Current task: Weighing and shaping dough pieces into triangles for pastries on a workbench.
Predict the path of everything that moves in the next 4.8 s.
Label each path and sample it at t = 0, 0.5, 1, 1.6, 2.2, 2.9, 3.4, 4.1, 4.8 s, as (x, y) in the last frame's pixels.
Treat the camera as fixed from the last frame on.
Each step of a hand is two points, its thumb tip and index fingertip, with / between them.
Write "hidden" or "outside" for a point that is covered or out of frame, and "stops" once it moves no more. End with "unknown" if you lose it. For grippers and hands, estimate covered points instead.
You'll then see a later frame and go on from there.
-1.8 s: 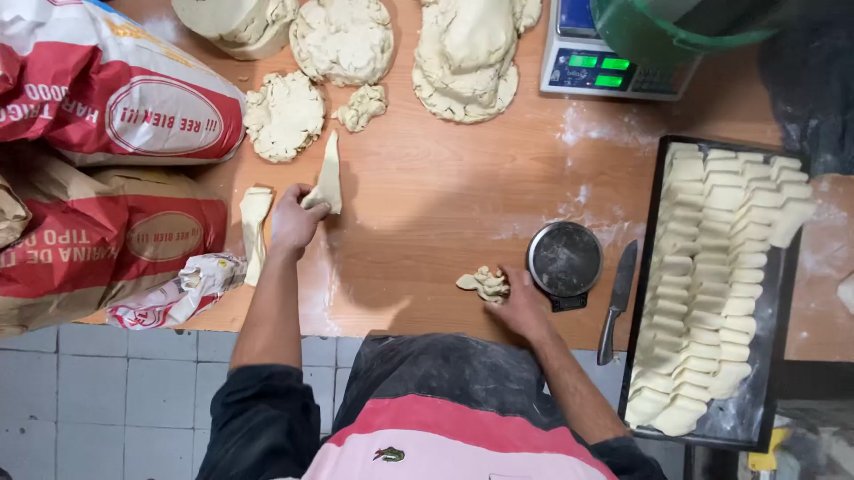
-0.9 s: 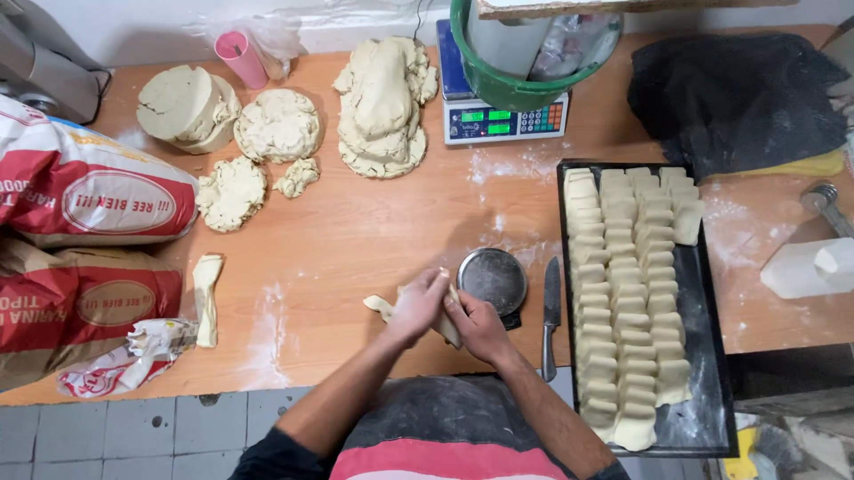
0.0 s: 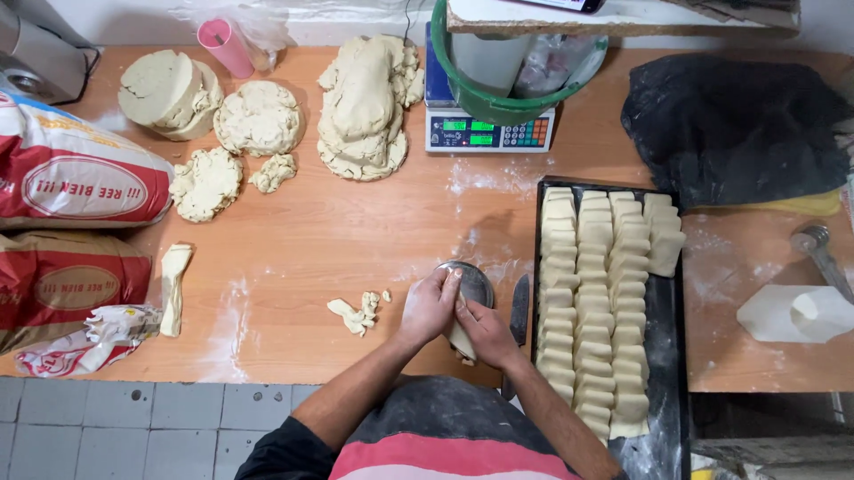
triangular dough piece: (459, 331) (454, 329) (448, 324) (454, 318) (454, 323) (446, 323) (447, 326) (455, 309) (474, 297)
left hand: (457, 273)/(454, 282) (453, 271)/(450, 285) (439, 265)/(437, 283) (449, 281)/(439, 297) (455, 295)/(436, 300) (446, 288)/(426, 291) (457, 289)/(430, 295) (424, 271)/(406, 275) (438, 289)/(431, 278)
right hand: (459, 304)/(448, 316) (454, 304)/(445, 317) (448, 315)/(444, 327) (460, 302)/(455, 311) (456, 312)/(455, 321) (457, 322)/(456, 329) (456, 335)/(458, 342) (501, 329)/(502, 334) (537, 304)/(538, 308)

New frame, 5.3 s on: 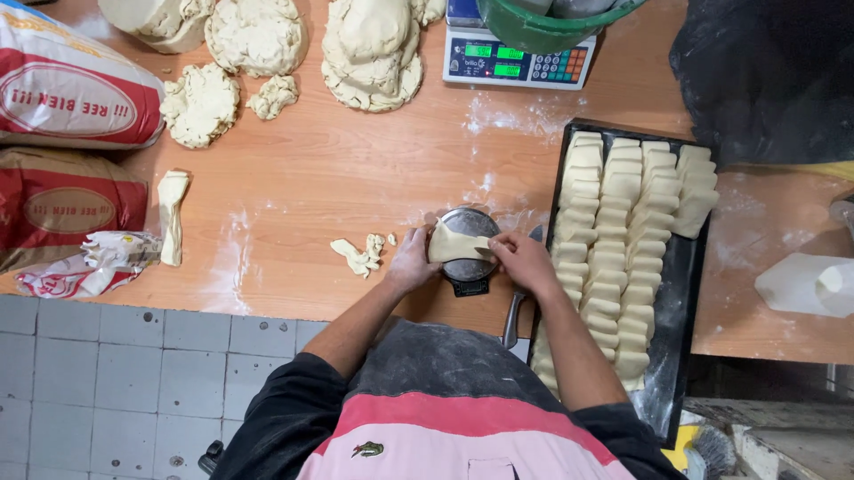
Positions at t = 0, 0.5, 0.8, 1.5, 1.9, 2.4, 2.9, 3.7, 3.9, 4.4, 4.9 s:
small dough scrap: (371, 259) (371, 259) (371, 259) (368, 262) (445, 255) (462, 249) (462, 249) hidden hidden hidden hidden
left hand: (439, 265)/(430, 226) (366, 270)/(363, 249) (374, 284)/(365, 259) (367, 263)/(358, 256) (444, 265)/(445, 255) (374, 257)/(373, 248) (364, 272)/(363, 255) (449, 264)/(450, 249) (449, 257)/(447, 248) (473, 266)/(470, 252) (454, 251)/(454, 238)
right hand: (491, 243)/(489, 246) (520, 275)/(524, 270) (516, 284)/(521, 280) (496, 315)/(502, 306) (493, 322)/(497, 311) (500, 329)/(503, 319) (494, 325)/(498, 314) (489, 294)/(492, 283) (480, 285)/(481, 275) (475, 259)/(470, 255) (495, 261)/(490, 253)

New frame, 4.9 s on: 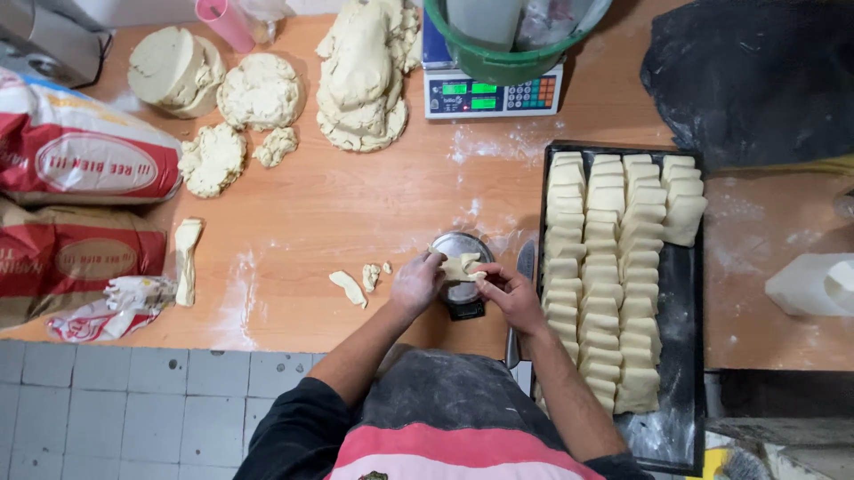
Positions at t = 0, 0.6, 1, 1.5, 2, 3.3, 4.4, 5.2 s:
triangular dough piece: (460, 268) (451, 266) (451, 266) (451, 266) (451, 266) (451, 266) (442, 269) (445, 263)
left hand: (443, 275)/(443, 263) (443, 293)/(451, 277) (459, 324)/(459, 314) (430, 353)/(430, 340) (427, 362)/(428, 346) (420, 348)/(423, 340) (439, 278)/(434, 270) (433, 284)/(441, 264)
right hand: (481, 281)/(476, 274) (488, 311)/(485, 304) (466, 327)/(463, 321) (443, 354)/(440, 342) (436, 355)/(438, 348) (433, 354)/(432, 345) (451, 275)/(449, 265) (454, 278)/(447, 272)

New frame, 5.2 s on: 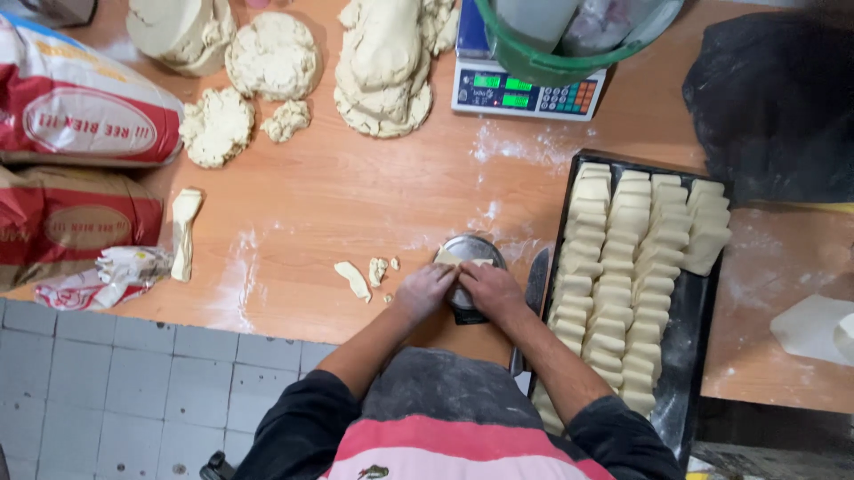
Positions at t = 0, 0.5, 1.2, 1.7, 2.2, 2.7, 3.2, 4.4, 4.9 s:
triangular dough piece: (458, 263) (458, 260) (472, 276) (477, 288) (466, 292) (570, 298) (716, 290) (709, 284) hidden
left hand: (445, 286)/(456, 266) (445, 296)/(447, 272) (469, 328)/(473, 278) (442, 275)/(447, 254) (446, 276)/(443, 264) (552, 298)/(548, 295) (676, 267)/(684, 246) (413, 330)/(420, 311) (205, 264)/(198, 260)
right hand: (469, 282)/(461, 275) (474, 294)/(460, 272) (495, 269)/(511, 254) (516, 296)/(523, 290) (516, 308)/(519, 303) (547, 305)/(549, 293) (682, 305)/(688, 299) (430, 274)/(434, 259) (312, 314)/(319, 301)

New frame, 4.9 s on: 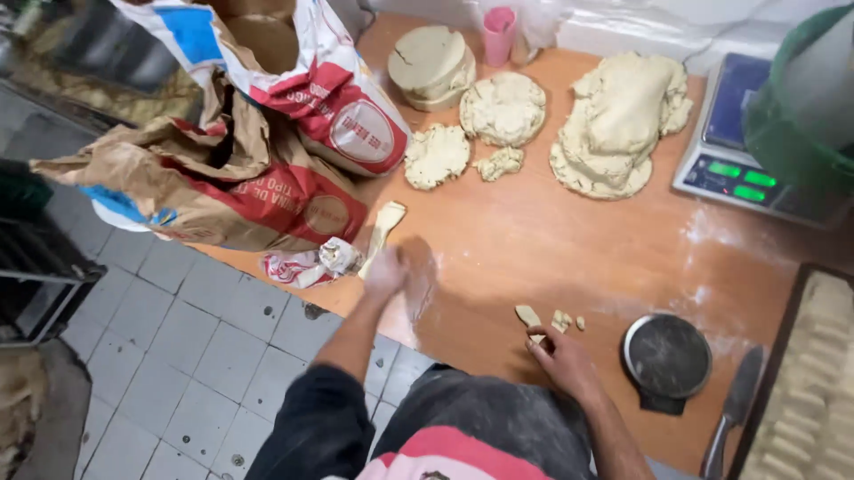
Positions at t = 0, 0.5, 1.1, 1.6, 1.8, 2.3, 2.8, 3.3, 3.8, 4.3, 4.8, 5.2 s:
long dough strip: (382, 235) (380, 229) (526, 284) (522, 242) stops
triangular dough piece: hidden hidden hidden (565, 286) (586, 271) (644, 250) (671, 284) (610, 285) (556, 276) (593, 309) (672, 349) (668, 337)
left hand: (406, 257)/(397, 251) (393, 224)/(385, 208) (519, 256)/(529, 264) (561, 294)/(562, 280) (579, 278)/(576, 275) (644, 252)/(634, 245) (652, 270)/(648, 262) (625, 287)/(620, 275) (569, 240)/(552, 258) (582, 251)/(552, 257) (652, 299)/(633, 296) (719, 373)/(737, 364)
right hand: (530, 340)/(533, 328) (538, 337)/(543, 328) (528, 276)/(546, 254) (573, 289)/(578, 281) (596, 277)/(603, 260) (667, 254)/(654, 250) (725, 286)/(707, 277) (627, 281)/(623, 259) (564, 287)/(556, 302) (671, 380)/(657, 383) (759, 413)/(749, 401) (746, 394)/(747, 378)

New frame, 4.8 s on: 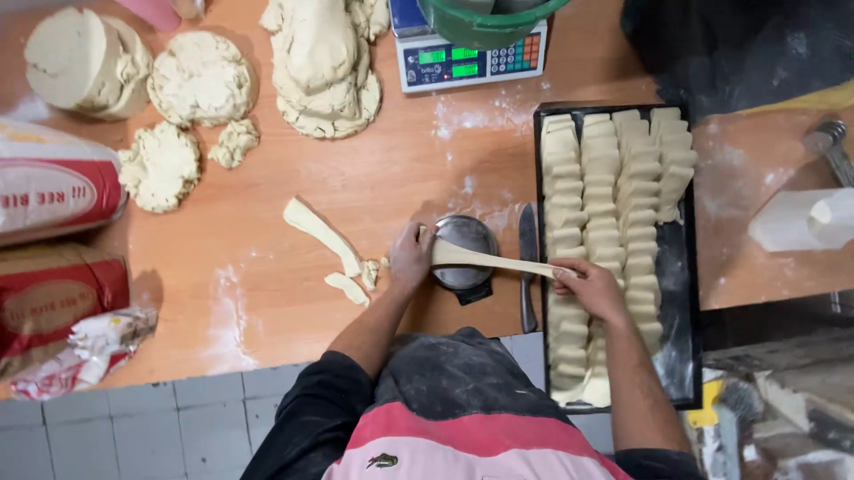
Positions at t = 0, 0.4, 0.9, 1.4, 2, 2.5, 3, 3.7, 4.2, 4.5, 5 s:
triangular dough piece: (478, 259) (469, 251) (460, 250) (472, 245) (492, 251) (462, 248) (441, 255) (471, 257) stops
small clump of dough bits: (370, 273) (370, 273) (370, 273) (370, 273) (370, 273) (370, 273) (370, 273) (415, 263) (452, 254) (454, 260) (450, 265)
left hand: (436, 228)/(426, 231) (512, 262)/(521, 247) (530, 262)/(522, 257) (542, 262)/(528, 257) (461, 269)/(460, 261) (434, 268)/(430, 260) (366, 305)/(362, 298) (390, 273)/(388, 259) (460, 280)/(460, 265) (459, 276)/(454, 247) (440, 277)/(442, 267)
right hand: (560, 272)/(553, 265) (536, 268)/(535, 252) (558, 306)/(555, 318) (535, 276)/(537, 252) (540, 259)/(542, 252) (475, 228)/(474, 219) (459, 255)/(457, 246) (538, 278)/(537, 267) (517, 298)/(516, 284) (518, 302)/(516, 287) (510, 303)/(509, 288)

